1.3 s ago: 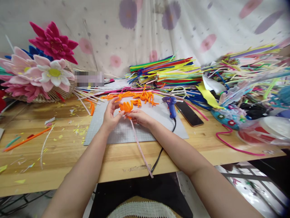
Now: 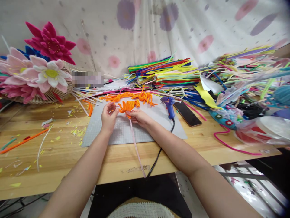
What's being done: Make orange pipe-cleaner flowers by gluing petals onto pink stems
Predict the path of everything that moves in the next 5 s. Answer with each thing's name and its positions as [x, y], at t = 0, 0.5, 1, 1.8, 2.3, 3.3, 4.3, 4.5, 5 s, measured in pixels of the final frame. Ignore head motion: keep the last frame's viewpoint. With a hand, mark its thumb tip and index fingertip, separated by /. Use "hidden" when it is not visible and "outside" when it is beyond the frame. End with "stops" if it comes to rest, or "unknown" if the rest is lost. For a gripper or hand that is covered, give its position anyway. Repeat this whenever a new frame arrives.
orange pipe-cleaner flower with pink stem: [127, 108] [125, 108] [120, 106] [114, 103] [112, 103] [111, 102] [109, 107] stops
orange pipe-cleaner petal piece: [136, 103] [136, 103] [136, 103] [136, 105] [136, 106] [134, 109] [125, 111] stops
blue hot glue gun: [169, 105] [169, 105] [169, 105] [169, 105] [169, 105] [169, 105] [169, 105] [169, 105] [174, 97]
left hand: [119, 109]/[114, 104] [123, 114]/[121, 112] [124, 112]/[125, 112] [117, 108]/[119, 112] [114, 109]/[114, 112] [120, 109]/[117, 109] [127, 112]/[124, 111] [125, 112]/[123, 110] [124, 112]/[124, 111]
right hand: [125, 113]/[126, 117] [123, 112]/[125, 117] [126, 111]/[125, 113] [139, 108]/[138, 106] [139, 107]/[140, 106] [137, 109]/[136, 109] [156, 118]/[159, 119] [167, 116]/[176, 117] [164, 100]/[164, 100]

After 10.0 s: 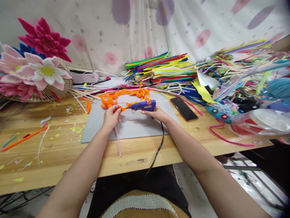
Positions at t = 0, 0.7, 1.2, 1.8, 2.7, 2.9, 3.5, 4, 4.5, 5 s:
blue hot glue gun: [145, 106] [146, 105] [146, 104] [145, 105] [145, 106] [144, 106] [145, 106] [146, 105] [160, 96] [164, 97]
right hand: [141, 112]/[140, 108] [142, 110]/[141, 107] [142, 110]/[141, 107] [142, 111]/[141, 108] [141, 112]/[140, 107] [140, 112]/[139, 107] [141, 112]/[139, 107] [142, 111]/[141, 107] [154, 100]/[155, 103] [160, 101]/[163, 101]

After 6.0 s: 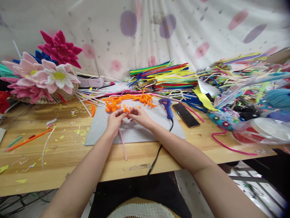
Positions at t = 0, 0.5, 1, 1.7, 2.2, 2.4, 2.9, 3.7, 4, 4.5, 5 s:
orange pipe-cleaner flower with pink stem: [113, 107] [114, 106] [118, 104] [124, 108] [124, 107] [123, 107] [123, 108] [124, 109] [123, 108] [123, 108] [124, 110]
orange pipe-cleaner petal piece: [126, 111] [131, 110] [139, 104] [140, 104] [146, 101] [145, 101] [145, 102] [144, 103] [141, 104] [135, 108] [134, 109]
left hand: [129, 112]/[127, 111] [117, 110]/[114, 114] [121, 108]/[122, 110] [125, 108]/[129, 114] [121, 110]/[127, 113] [121, 111]/[125, 111] [123, 110]/[127, 114] [123, 112]/[127, 115] stops
right hand: [127, 115]/[130, 114] [133, 113]/[136, 110] [137, 106]/[140, 104] [138, 104]/[139, 104] [150, 98]/[151, 100] [149, 100]/[150, 101] [148, 101]/[149, 101] [148, 102]/[149, 101] [143, 104]/[145, 101] [135, 110]/[137, 106] [133, 111]/[135, 107]

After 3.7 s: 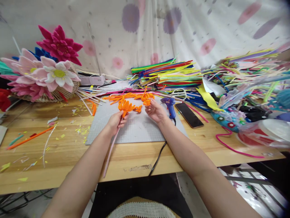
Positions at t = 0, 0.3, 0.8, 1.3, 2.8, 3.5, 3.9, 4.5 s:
orange pipe-cleaner petal piece: [146, 102] [143, 103] [136, 108] [135, 109] [133, 110] hidden hidden hidden
left hand: [125, 111]/[128, 114] [124, 110]/[128, 113] [124, 110]/[127, 114] [126, 111]/[128, 115] [131, 112]/[133, 116] [133, 114]/[132, 118] unknown
right hand: [150, 101]/[151, 100] [145, 103]/[147, 100] [137, 109]/[139, 105] [135, 110]/[137, 106] [133, 112]/[133, 108] [133, 112]/[132, 109] [131, 113]/[132, 107] [139, 107]/[142, 101]

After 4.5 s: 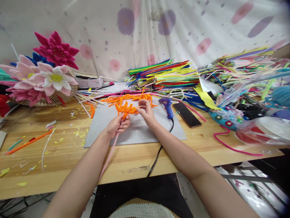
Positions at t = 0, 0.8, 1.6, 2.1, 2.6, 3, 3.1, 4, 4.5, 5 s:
left hand: [127, 112]/[127, 118] [129, 115]/[130, 118] [128, 116]/[129, 117] [129, 116]/[130, 117] [130, 116]/[130, 117] [130, 117]/[130, 118] [130, 117]/[130, 118] [129, 117]/[126, 124] stops
right hand: [136, 109]/[139, 103] [129, 115]/[132, 107] [128, 115]/[131, 107] [128, 115]/[132, 106] [128, 115]/[132, 107] [128, 115]/[131, 107] [128, 115]/[131, 107] [131, 116]/[131, 112] [131, 113]/[132, 114] [131, 112]/[133, 114]

